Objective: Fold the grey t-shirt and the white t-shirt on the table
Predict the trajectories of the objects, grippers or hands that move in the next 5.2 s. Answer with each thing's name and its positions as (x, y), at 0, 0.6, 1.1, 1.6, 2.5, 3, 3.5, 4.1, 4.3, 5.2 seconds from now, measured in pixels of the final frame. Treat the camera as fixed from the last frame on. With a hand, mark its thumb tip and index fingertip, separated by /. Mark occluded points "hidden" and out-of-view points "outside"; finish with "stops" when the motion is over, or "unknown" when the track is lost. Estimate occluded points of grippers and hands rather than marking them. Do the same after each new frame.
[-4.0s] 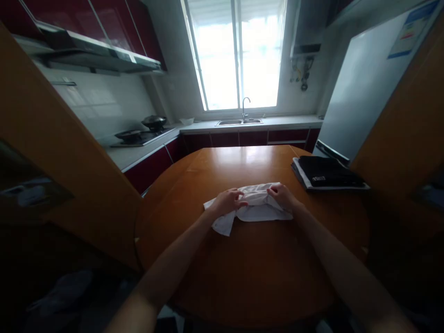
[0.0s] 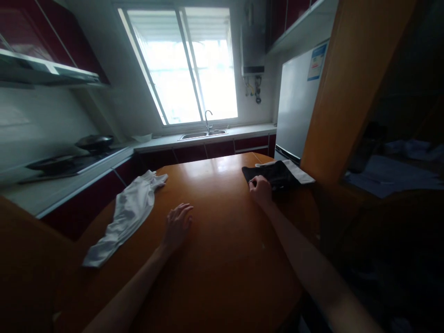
black garment with white and yellow print: (272, 175) (213, 228) (192, 222) (185, 232) (149, 208) (138, 200) (118, 204) stops
plain black garment: (251, 173) (251, 173) (251, 173) (251, 173) (251, 173) (251, 173) (266, 183) (260, 188) (217, 217) (180, 195)
left hand: (190, 216)/(193, 209) (215, 242)/(217, 240) (157, 216)/(157, 215) (199, 224)/(200, 216) unknown
right hand: (250, 184)/(250, 185) (243, 197)/(239, 198) (227, 210)/(225, 207) (206, 267)/(198, 261) (216, 226)/(210, 227) (217, 218)/(215, 221) (253, 203)/(253, 201) (244, 206)/(242, 206) (209, 249)/(206, 249) (235, 194)/(234, 194)

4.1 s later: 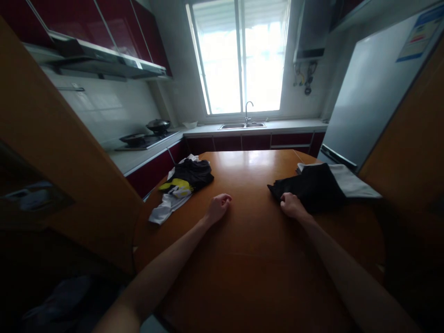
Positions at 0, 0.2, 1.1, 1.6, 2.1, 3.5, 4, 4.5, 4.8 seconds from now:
plain black garment: (309, 189) (271, 210) (224, 179) (186, 155) (188, 173) (191, 170) stops
white t-shirt: (350, 182) (350, 182) (350, 182) (350, 182) (350, 182) (283, 210) (264, 217) (256, 221) (253, 218)
left hand: (229, 199)/(232, 200) (228, 194)/(230, 191) (201, 132)/(203, 132) (162, 128)/(160, 130) (194, 189)/(188, 183) (219, 191)/(221, 187) (236, 204)/(239, 203) (245, 198)/(247, 195) (240, 191)/(243, 187)
right hand: (281, 203)/(278, 202) (245, 235)/(241, 234) (276, 189)/(274, 189) (272, 194)/(270, 194) (267, 199)/(265, 200) (248, 206)/(246, 210) (279, 196)/(278, 197) (268, 210)/(264, 204) (274, 199)/(269, 195)

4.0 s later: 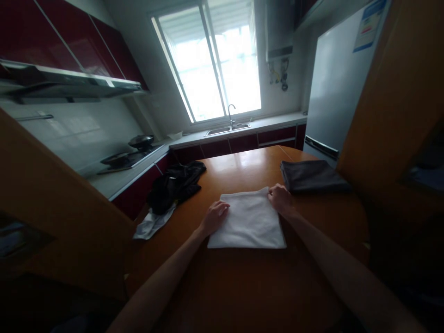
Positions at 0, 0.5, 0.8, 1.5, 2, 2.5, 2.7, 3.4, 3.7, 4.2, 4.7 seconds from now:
white t-shirt: (248, 220) (245, 226) (245, 223) (200, 169) (177, 142) (183, 181) (192, 179) stops
grey t-shirt with black lettering: (313, 177) (313, 177) (313, 177) (313, 177) (313, 177) (313, 177) (313, 177) (304, 180) (248, 220) (233, 185) (179, 160)
left hand: (228, 209)/(231, 208) (236, 202)/(238, 198) (230, 196)/(232, 191) unknown
right hand: (269, 194)/(268, 195) (258, 210)/(253, 205) (263, 198)/(258, 194) (275, 184)/(274, 182) (269, 188)/(267, 187) (266, 192)/(264, 191) (267, 191)/(265, 192) (283, 182)/(282, 182) (238, 229)/(233, 231) (290, 171)/(288, 173) (277, 180)/(277, 180)

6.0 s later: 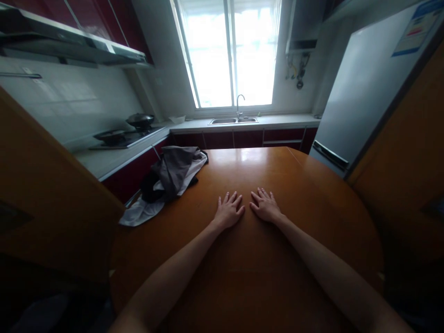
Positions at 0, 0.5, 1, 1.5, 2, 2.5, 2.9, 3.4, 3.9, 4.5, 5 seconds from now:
grey t-shirt with black lettering: (177, 166) (177, 166) (177, 166) (177, 166) (177, 166) (179, 168) (187, 175) (192, 179) (196, 177) (254, 183) (255, 185)
left hand: (245, 207)/(242, 196) (245, 209)/(242, 197) (245, 209)/(243, 198) (244, 209)/(243, 200) (197, 196)/(195, 188) (190, 193)/(181, 182) (227, 206)/(231, 194) (192, 194)/(195, 187) (185, 193)/(183, 188) (206, 192)/(201, 182) (223, 197)/(223, 198)

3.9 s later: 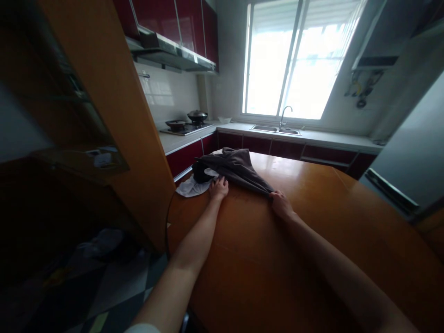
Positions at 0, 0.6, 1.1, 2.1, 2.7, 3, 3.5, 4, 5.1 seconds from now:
grey t-shirt with black lettering: (238, 170) (291, 191) (294, 193) (314, 202) (313, 200) (307, 202) (325, 217) (328, 218) (308, 229)
left hand: (226, 181)/(224, 177) (245, 185)/(242, 176) (261, 194)/(260, 195) (264, 199)/(262, 189) (259, 195)/(261, 189) (248, 194)/(252, 189) (273, 203)/(281, 194) (292, 212)/(300, 215) (264, 225)/(271, 215)
right hand: (277, 200)/(269, 198) (353, 216)/(354, 210) (310, 209)/(308, 205) (308, 223)/(312, 218) (367, 213)/(360, 204) (362, 220)/(347, 209) (362, 303)/(329, 279) (382, 299)/(357, 287) (373, 268)/(369, 265)

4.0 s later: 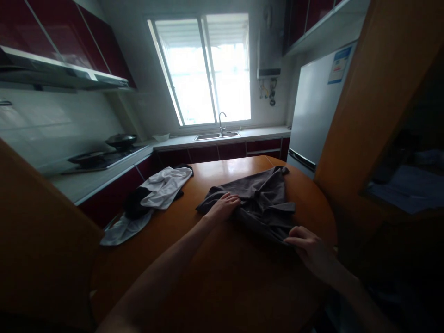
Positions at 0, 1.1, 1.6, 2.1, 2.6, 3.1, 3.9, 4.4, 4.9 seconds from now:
grey t-shirt with black lettering: (257, 202) (249, 217) (252, 220) (251, 218) (250, 215) (248, 212) (245, 207) (244, 196) (242, 203)
left hand: (235, 209)/(242, 208) (216, 233)/(220, 220) (224, 209)/(227, 200) (246, 201)/(254, 190) (232, 176)/(233, 175) (210, 154)/(208, 151) (222, 175)/(220, 171) (228, 223)/(228, 212) (165, 209)/(166, 206)
right hand: (296, 244)/(283, 244) (293, 223)/(292, 223) (357, 222)/(347, 220) (292, 179)/(292, 178) (281, 169)/(283, 169) unknown

